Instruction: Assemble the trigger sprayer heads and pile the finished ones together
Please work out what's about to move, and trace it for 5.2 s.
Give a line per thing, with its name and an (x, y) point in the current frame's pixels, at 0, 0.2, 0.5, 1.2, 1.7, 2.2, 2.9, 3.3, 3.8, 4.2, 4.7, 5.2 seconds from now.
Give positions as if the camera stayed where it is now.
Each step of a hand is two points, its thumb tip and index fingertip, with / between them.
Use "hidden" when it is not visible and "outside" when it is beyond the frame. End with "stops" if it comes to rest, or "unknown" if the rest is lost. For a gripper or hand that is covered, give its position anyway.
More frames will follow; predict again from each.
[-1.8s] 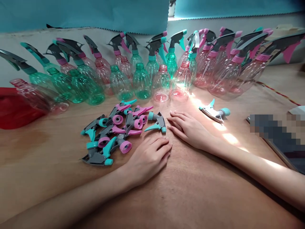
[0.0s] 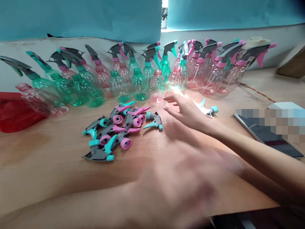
teal and grey sprayer head: (156, 121) (156, 121) (154, 122) (155, 132) (151, 146) (148, 148) (157, 142) (154, 140) (153, 140) (156, 142) (155, 142) (155, 144)
white round gasket: hidden hidden hidden (157, 126) hidden hidden (161, 136) (157, 132) (157, 133) (160, 135) hidden hidden
left hand: (209, 196)/(223, 184) (200, 226)/outside (149, 133)/(153, 131) (155, 136)/(153, 118) (161, 138)/(158, 125) (154, 138)/(144, 138) (159, 140)/(163, 132) (156, 137)/(159, 129) (157, 136)/(157, 129) (155, 138)/(161, 131) (155, 137)/(160, 131) (156, 139)/(159, 137)
right hand: (166, 109)/(162, 101) (160, 122)/(157, 119) (151, 118)/(153, 114) (156, 133)/(153, 129) (166, 138)/(159, 140) (160, 132)/(159, 132) (170, 138)/(173, 135) (162, 137)/(163, 132) (157, 137)/(160, 125) (162, 141)/(154, 126) (158, 139)/(152, 129) (160, 142)/(153, 136)

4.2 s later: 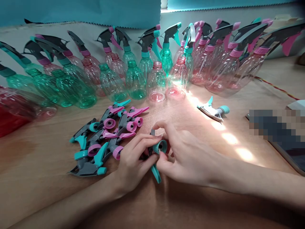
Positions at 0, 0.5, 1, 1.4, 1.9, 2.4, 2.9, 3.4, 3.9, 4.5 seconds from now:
left hand: (155, 149)/(162, 142) (155, 149)/(161, 142) (156, 151)/(160, 149) (155, 151)/(160, 147) (159, 148)/(159, 140) (159, 150)/(159, 139) (158, 150)/(158, 139) (166, 157)/(163, 144) stops
right hand: (164, 156)/(153, 135) (159, 152)/(151, 138) (162, 156)/(152, 149) (163, 157)/(152, 149) (161, 145)/(173, 156) (163, 148)/(176, 155) (167, 153)/(183, 161) (163, 142)/(185, 149) (172, 146)/(168, 148) (172, 149)/(166, 147)

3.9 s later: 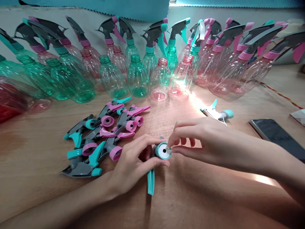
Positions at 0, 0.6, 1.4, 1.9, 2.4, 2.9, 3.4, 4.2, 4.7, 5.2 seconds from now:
teal and grey sprayer head: (157, 153) (157, 153) (159, 158) (157, 154) (157, 152) (164, 152) (222, 130) stops
pink and grey sprayer head: (124, 122) (124, 122) (124, 122) (124, 122) (124, 122) (124, 122) (124, 122) (124, 122) (126, 125) (177, 161)
white round gasket: (164, 151) (163, 151) (165, 156) (162, 151) (163, 151) (171, 150) hidden hidden hidden hidden
left hand: (168, 162)/(165, 147) (168, 162)/(164, 147) (170, 170)/(169, 152) (165, 161)/(164, 149) (167, 160)/(164, 146) (175, 161)/(172, 145) (224, 137)/(231, 140) (121, 125)/(130, 119) (134, 130)/(136, 120) (179, 169)/(186, 154)
right hand: (175, 151)/(171, 152) (175, 154)/(168, 151) (176, 157)/(172, 157) (168, 154)/(165, 153) (174, 152)/(174, 158) (192, 142)/(186, 144) (256, 106)/(233, 100) (203, 140)/(197, 133) (212, 139)/(209, 134) (196, 162)/(201, 160)

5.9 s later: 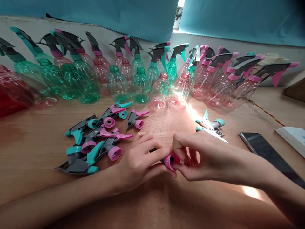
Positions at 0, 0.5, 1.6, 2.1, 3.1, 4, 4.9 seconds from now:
pink and grey sprayer head: (168, 160) (165, 156) (166, 162) (162, 154) stops
white round gasket: hidden hidden hidden (176, 154) (168, 152) stops
left hand: (173, 169)/(168, 161) (166, 162)/(168, 154) (167, 168)/(171, 154) (168, 160)/(169, 141) (168, 162)/(171, 143) (167, 160)/(170, 145) (166, 159)/(171, 145)
right hand: (177, 171)/(186, 166) (179, 164)/(181, 162) (179, 164)/(176, 160) (182, 152)/(177, 158) (179, 151)/(181, 151) (176, 157)/(172, 154) (175, 160)/(175, 156)

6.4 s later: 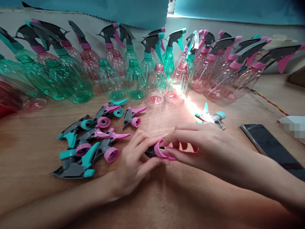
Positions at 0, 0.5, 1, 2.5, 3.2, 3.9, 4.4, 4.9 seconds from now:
pink and grey sprayer head: (159, 150) (162, 157) (228, 158) hidden (230, 139) stops
pink and grey sprayer head: (131, 118) (131, 118) (131, 118) (167, 174) (164, 158) (161, 161) (161, 161) (159, 158)
white round gasket: (163, 148) (165, 155) hidden hidden hidden hidden hidden hidden
white round gasket: hidden hidden hidden (170, 170) (167, 155) hidden hidden (166, 156)
left hand: (168, 159)/(168, 142) (165, 168)/(158, 141) (168, 165)/(164, 143) (168, 175)/(177, 161) (163, 162)/(168, 157) (162, 162)/(165, 163) (166, 165)/(168, 150) (164, 162)/(167, 151)
right hand: (169, 154)/(169, 152) (160, 169)/(167, 158) (226, 143)/(229, 141) (187, 174)/(187, 179) (171, 165)/(177, 156) (174, 166)/(173, 168) (175, 156)/(176, 153) (176, 155)/(178, 154)

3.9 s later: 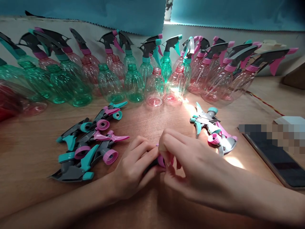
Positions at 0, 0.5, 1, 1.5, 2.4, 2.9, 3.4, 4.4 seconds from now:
left hand: (160, 163)/(164, 163) (164, 165)/(167, 151) (163, 163)/(166, 151) (163, 164)/(166, 152) (163, 163)/(165, 154) (162, 164)/(167, 146) (163, 166)/(166, 150) (162, 164)/(165, 154)
right hand: (172, 166)/(170, 168) (173, 156)/(174, 154) (174, 156)/(176, 154) (175, 152)/(175, 153) (177, 155)/(173, 159) (180, 144)/(179, 144) (176, 150)/(179, 151) (175, 160)/(173, 156)

